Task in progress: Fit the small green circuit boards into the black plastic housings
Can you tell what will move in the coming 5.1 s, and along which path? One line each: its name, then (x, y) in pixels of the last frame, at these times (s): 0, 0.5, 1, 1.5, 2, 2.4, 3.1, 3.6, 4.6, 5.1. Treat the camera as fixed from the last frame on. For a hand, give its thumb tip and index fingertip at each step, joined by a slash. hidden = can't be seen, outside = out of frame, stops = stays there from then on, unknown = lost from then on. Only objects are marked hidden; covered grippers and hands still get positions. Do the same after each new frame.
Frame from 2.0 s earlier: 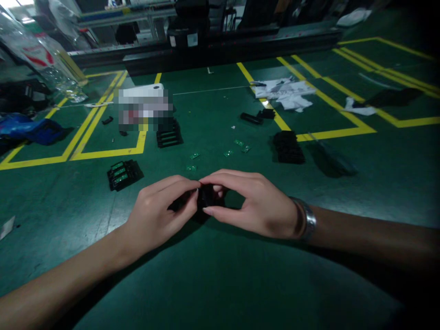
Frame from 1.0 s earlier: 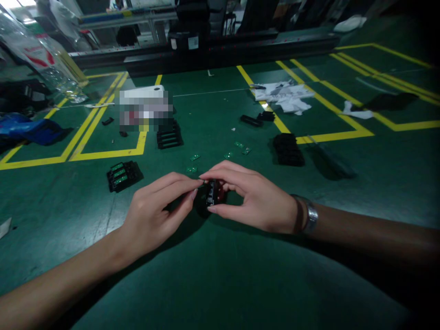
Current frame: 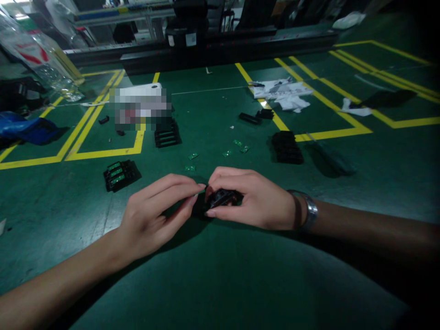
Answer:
small green circuit board: (206, 188) (205, 187) (205, 188) (205, 189) (203, 193) (200, 194) (203, 196) (211, 202) stops
left hand: (193, 201)/(205, 191) (193, 200)/(205, 191) (193, 201)/(204, 191) (193, 203)/(205, 192) (194, 204)/(204, 192) (194, 207)/(200, 196) (196, 208)/(204, 195) (204, 210)/(213, 200) stops
right hand: (209, 214)/(207, 204) (210, 213)/(205, 205) (210, 212)/(205, 205) (211, 211)/(205, 204) (210, 208)/(203, 201) (209, 209)/(201, 198) (214, 203)/(203, 201) (210, 207)/(211, 211) stops

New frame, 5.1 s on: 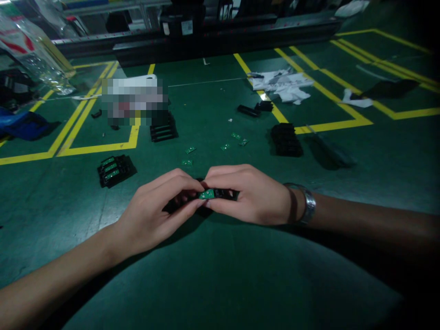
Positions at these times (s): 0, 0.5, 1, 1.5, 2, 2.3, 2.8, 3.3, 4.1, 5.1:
right hand: (207, 202)/(211, 205) (207, 202)/(210, 205) (208, 203)/(208, 203) (207, 203)/(199, 200) (210, 202)/(199, 202) (209, 203)/(202, 204) stops

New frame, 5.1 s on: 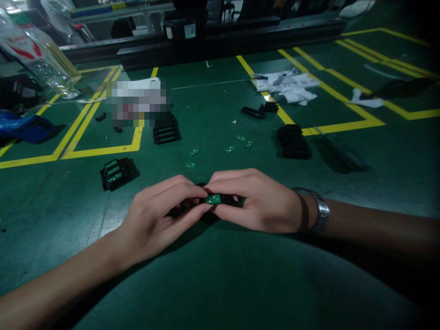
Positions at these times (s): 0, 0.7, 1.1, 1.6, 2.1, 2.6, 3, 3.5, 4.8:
black plastic housing: (221, 199) (220, 198) (219, 196) (217, 195) (217, 196) (213, 198) (209, 197) (208, 196) (206, 202)
left hand: (206, 210)/(209, 198) (205, 210)/(208, 197) (205, 213)/(207, 196) (205, 210)/(208, 194) (204, 209)/(210, 196) (200, 212)/(208, 195) (201, 211)/(207, 195) (207, 205)/(222, 191) (205, 202)/(225, 189)
right hand: (214, 206)/(210, 208) (212, 207)/(207, 208) (211, 205)/(207, 206) (212, 207)/(196, 193) (211, 213)/(193, 186) (209, 212)/(194, 193) (204, 209)/(189, 189) (204, 206)/(190, 191) (207, 202)/(190, 191)

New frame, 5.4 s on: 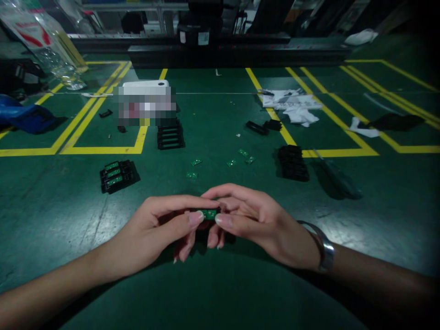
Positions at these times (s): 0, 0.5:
black plastic housing: (208, 214) (204, 202)
small green circuit board: (208, 214) (203, 203)
left hand: (201, 217)/(216, 203) (200, 211)/(213, 191)
right hand: (215, 220)/(201, 201) (219, 203)/(217, 203)

